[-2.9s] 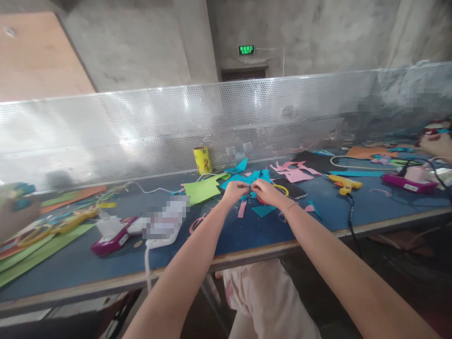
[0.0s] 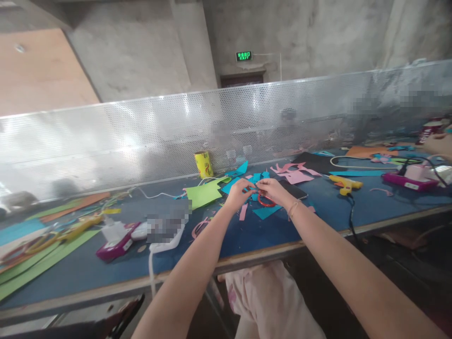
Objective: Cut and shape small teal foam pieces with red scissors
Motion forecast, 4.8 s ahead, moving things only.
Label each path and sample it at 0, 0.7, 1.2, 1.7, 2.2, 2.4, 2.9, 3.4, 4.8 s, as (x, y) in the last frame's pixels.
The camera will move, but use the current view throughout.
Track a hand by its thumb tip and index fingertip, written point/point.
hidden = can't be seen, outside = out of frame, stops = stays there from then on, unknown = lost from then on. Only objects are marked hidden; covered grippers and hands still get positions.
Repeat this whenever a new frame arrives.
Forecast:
right hand: (255, 185)/(257, 188) (255, 186)/(256, 188) (255, 187)/(255, 188) (255, 188)/(256, 190) (255, 189)/(256, 191) (255, 188)/(256, 190) (256, 187)/(254, 187) (254, 190)/(253, 188) (253, 194)/(254, 197)

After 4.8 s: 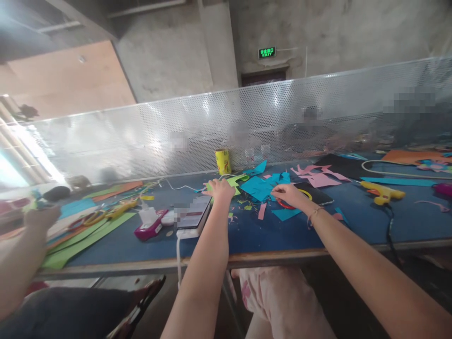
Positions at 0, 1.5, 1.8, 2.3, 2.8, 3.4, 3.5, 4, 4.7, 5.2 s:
right hand: (272, 194)/(273, 197) (274, 189)/(273, 189) (273, 189)/(273, 189) (274, 188)/(274, 188) (273, 193)/(274, 191) (273, 195)/(274, 195) stops

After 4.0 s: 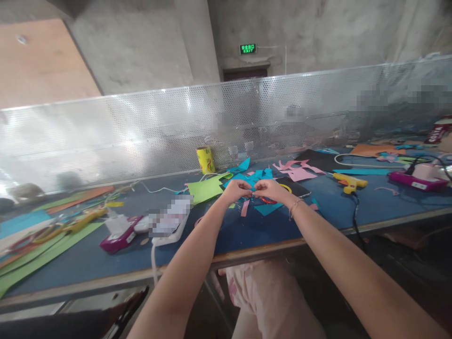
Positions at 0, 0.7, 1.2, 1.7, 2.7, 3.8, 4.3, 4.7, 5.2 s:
small teal foam piece: (252, 192) (253, 190) (253, 190) (253, 190) (253, 188) (254, 188) (252, 188) (246, 185) (249, 188)
left hand: (254, 194)/(251, 190) (254, 194)/(252, 190) (253, 193)/(251, 190) (253, 193)/(252, 190) (257, 191)/(252, 194) (257, 187)/(252, 192) (256, 186)/(250, 191) (250, 185)/(243, 189) (250, 189)/(248, 194)
right hand: (253, 195)/(254, 192) (256, 193)/(255, 192) (255, 192)/(254, 192) (253, 194)/(253, 191) (253, 196)/(252, 189) (251, 192)/(255, 196) (252, 190)/(253, 194) (251, 184)/(251, 185) (269, 187)/(272, 184)

